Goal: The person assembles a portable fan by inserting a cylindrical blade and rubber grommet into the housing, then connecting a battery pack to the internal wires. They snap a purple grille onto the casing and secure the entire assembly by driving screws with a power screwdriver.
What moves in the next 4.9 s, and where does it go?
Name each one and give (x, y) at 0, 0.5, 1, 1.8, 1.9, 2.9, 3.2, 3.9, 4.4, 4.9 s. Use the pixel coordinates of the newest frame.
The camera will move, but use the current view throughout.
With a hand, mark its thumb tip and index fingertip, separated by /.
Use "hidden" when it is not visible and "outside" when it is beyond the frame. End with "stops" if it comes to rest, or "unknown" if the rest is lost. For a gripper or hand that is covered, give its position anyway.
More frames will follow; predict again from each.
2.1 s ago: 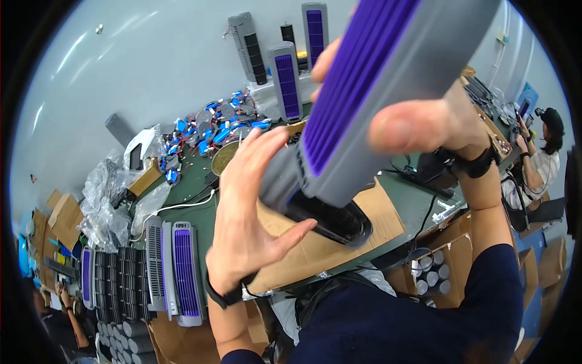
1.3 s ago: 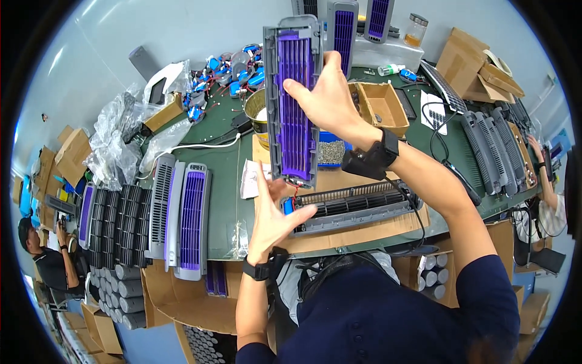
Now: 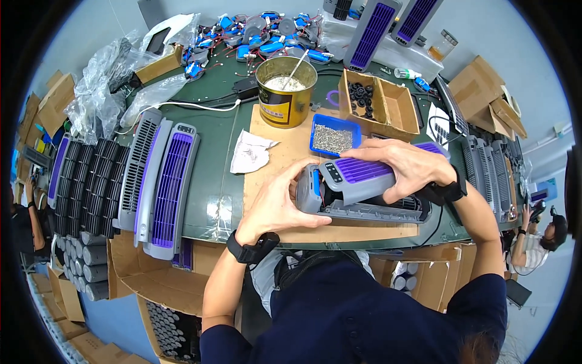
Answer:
gray front cover with purple grille: (377, 173) (368, 176) (363, 185) (280, 213) (252, 223) (159, 210) (159, 212) (163, 209) (161, 204) (160, 204)
gray vented fan housing: (366, 207) (360, 204) (363, 205) (307, 173) (277, 178) (142, 180) (142, 180) (137, 181) (129, 184) (128, 185)
white charging cable: (182, 104) (182, 104) (182, 104) (182, 104) (182, 104) (160, 107) (160, 107) (160, 106) (153, 106) (155, 106)
left hand: (325, 222)/(317, 163) (344, 215)/(321, 147) (329, 177)/(310, 150) (181, 253)/(132, 167) (189, 253)/(138, 165) (165, 200)/(151, 189) (163, 201)/(155, 189) (174, 197)/(150, 190) stops
right hand: (387, 196)/(346, 155) (372, 213)/(348, 151) (349, 218)/(343, 156) (346, 232)/(327, 174) (331, 234)/(308, 173) (213, 138)/(209, 129) (214, 137)/(212, 130) (216, 144)/(213, 128) (215, 141)/(213, 150) (215, 141)/(213, 150)

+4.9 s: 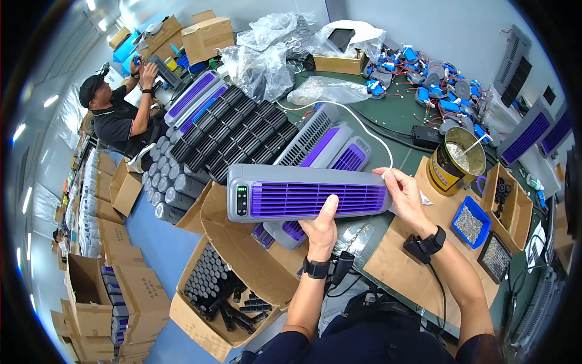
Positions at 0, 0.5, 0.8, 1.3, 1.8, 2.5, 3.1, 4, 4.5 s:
gray front cover with purple grille: (311, 198) (310, 197) (309, 198) (332, 228) (447, 271) (460, 274) (446, 268) (446, 267) (444, 287)
gray vented fan housing: (309, 174) (310, 173) (311, 174) (338, 202) (452, 243) (464, 249) (452, 244) (452, 244) (449, 262)
white charging cable: (346, 107) (344, 107) (341, 106) (349, 129) (347, 133) stops
left hand: (333, 199)/(307, 177) (334, 197)/(303, 176) (333, 196)/(304, 176) (356, 229)/(326, 193) (446, 270)/(423, 198) (460, 267)/(437, 209) unknown
right hand: (386, 173)/(375, 176) (385, 163)/(375, 170) (384, 159)/(375, 169) (413, 185)/(406, 181) (485, 277)/(483, 266) (488, 293)/(488, 286) (487, 292)/(486, 284) (487, 293)/(486, 283) (459, 319)/(469, 270)

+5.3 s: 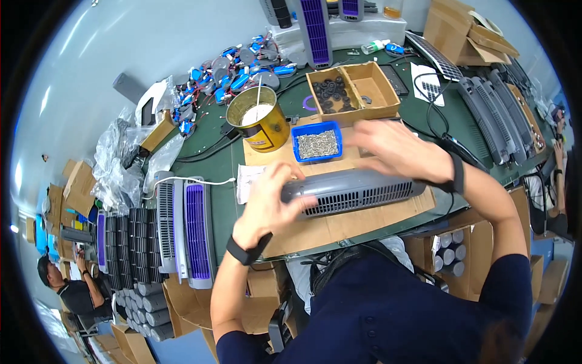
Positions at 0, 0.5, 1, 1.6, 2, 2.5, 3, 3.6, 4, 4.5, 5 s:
left hand: (309, 196)/(300, 179) (302, 154)/(299, 149) (304, 151)/(303, 146) (294, 221)/(291, 213) (303, 222)/(300, 217) (281, 195)/(273, 192) (307, 154)/(307, 149) (309, 152)/(306, 148) (307, 143)/(305, 141) (329, 199)/(330, 190) (355, 213)/(360, 208)
right hand: (365, 167)/(352, 146) (317, 140)/(320, 140) (321, 142)/(319, 142) (303, 173)/(290, 163) (303, 175)/(288, 167) (324, 146)/(319, 142) (325, 143)/(323, 141) (358, 161)/(354, 158) (357, 166)/(352, 157) (355, 165)/(348, 158) (363, 168)/(351, 159)

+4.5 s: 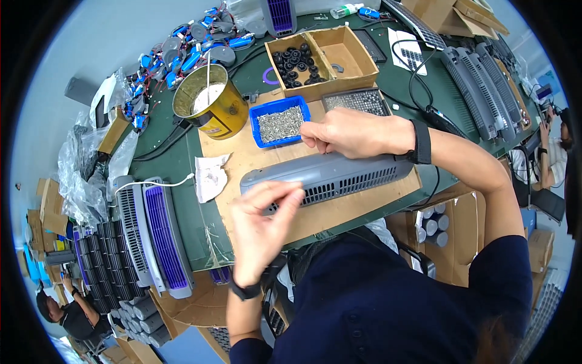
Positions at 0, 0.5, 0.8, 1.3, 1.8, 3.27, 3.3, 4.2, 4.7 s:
black power screwdriver: (446, 124) (446, 124) (446, 124) (446, 124) (446, 124) (446, 124) (446, 124) (449, 129) (483, 145)
left hand: (297, 193)/(297, 183) (330, 201)/(334, 197) (323, 199)/(325, 191) (267, 136)/(267, 125) (271, 132)/(268, 129) (370, 131)/(374, 125) (370, 132)/(374, 126) (366, 189)/(371, 142) (355, 186)/(372, 131)
right hand: (325, 147)/(316, 140) (336, 149)/(320, 141) (325, 144)/(309, 135) (281, 124)/(285, 121) (288, 121)/(287, 119) (392, 179)/(404, 181) (392, 179)/(404, 181) (442, 134)/(450, 115) (523, 170)/(470, 117)

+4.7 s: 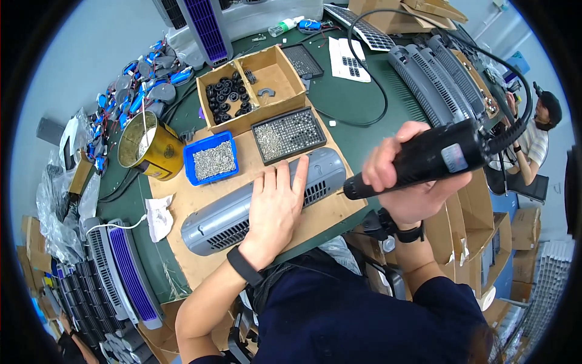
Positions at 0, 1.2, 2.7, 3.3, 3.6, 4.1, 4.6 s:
gray vented fan housing: (264, 204) (262, 206) (268, 208) (268, 208) (274, 204) (255, 224) (263, 224)
black power screwdriver: (420, 159) (390, 167) (296, 239) (255, 278) (246, 278) (358, 105) (329, 139)
left hand: (296, 212)/(303, 156) (286, 215)/(287, 163) (238, 253)/(220, 210) (249, 250)/(231, 213) (246, 252)/(230, 217) (256, 251)/(239, 205) (276, 243)/(264, 199)
right hand: (478, 180)/(401, 128) (451, 193)/(355, 143) (369, 279)/(241, 215) (216, 273)/(216, 271) (211, 282)/(221, 273) (422, 96)/(331, 80) (379, 137)/(302, 140)

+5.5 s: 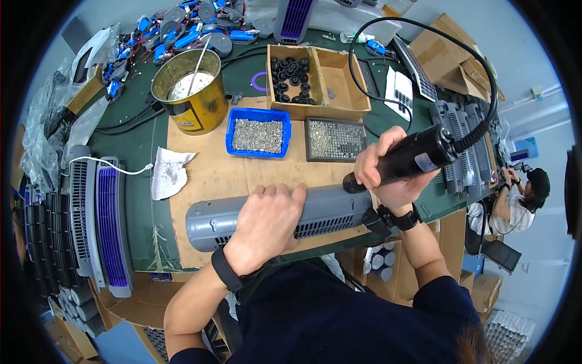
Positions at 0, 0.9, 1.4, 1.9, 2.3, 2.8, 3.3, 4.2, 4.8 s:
gray vented fan housing: (282, 217) (282, 219) (275, 218) (280, 220) (279, 228) (279, 231) (277, 233) (295, 215) (293, 194)
black power screwdriver: (402, 160) (325, 167) (315, 146) (178, 131) (153, 183) (145, 186) (140, 181) (399, 137) (406, 161)
left hand: (291, 240)/(296, 190) (265, 240)/(262, 200) (253, 245)/(244, 187) (235, 247)/(220, 199) (237, 251)/(227, 218) (237, 256)/(219, 216) (236, 257)/(216, 212) (232, 246)/(216, 199) (193, 189)/(212, 175)
right hand: (452, 171)/(381, 146) (388, 173)/(284, 164) (388, 153)/(276, 145) (233, 100)/(173, 131) (193, 208)/(159, 187) (197, 200)/(154, 193) (192, 195)/(154, 197) (395, 143)/(405, 120) (366, 209)/(372, 169)

